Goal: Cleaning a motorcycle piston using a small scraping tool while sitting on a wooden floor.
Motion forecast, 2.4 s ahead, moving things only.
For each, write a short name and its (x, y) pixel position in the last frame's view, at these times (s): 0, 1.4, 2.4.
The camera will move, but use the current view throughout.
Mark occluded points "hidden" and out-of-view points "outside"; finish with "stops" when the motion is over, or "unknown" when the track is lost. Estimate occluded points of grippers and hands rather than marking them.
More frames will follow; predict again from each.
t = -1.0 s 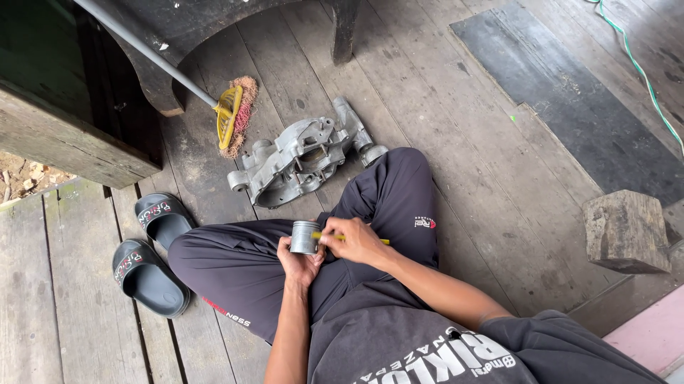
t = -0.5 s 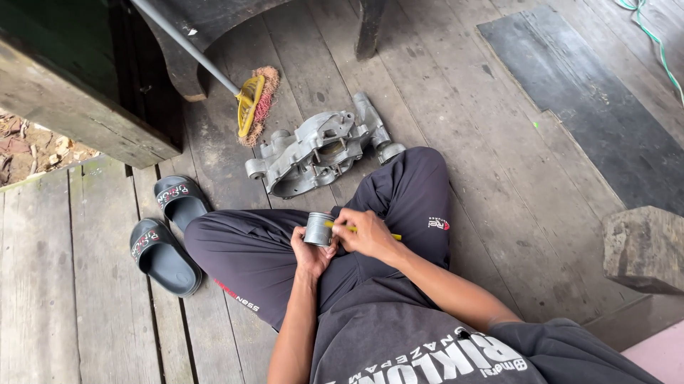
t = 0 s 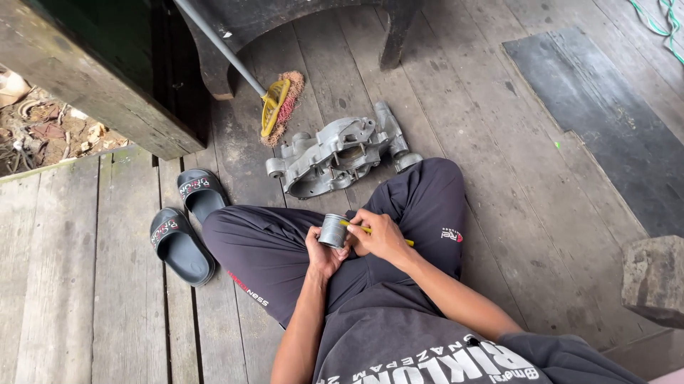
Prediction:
thin yellow scraping tool: (375, 233) (363, 239) (374, 236)

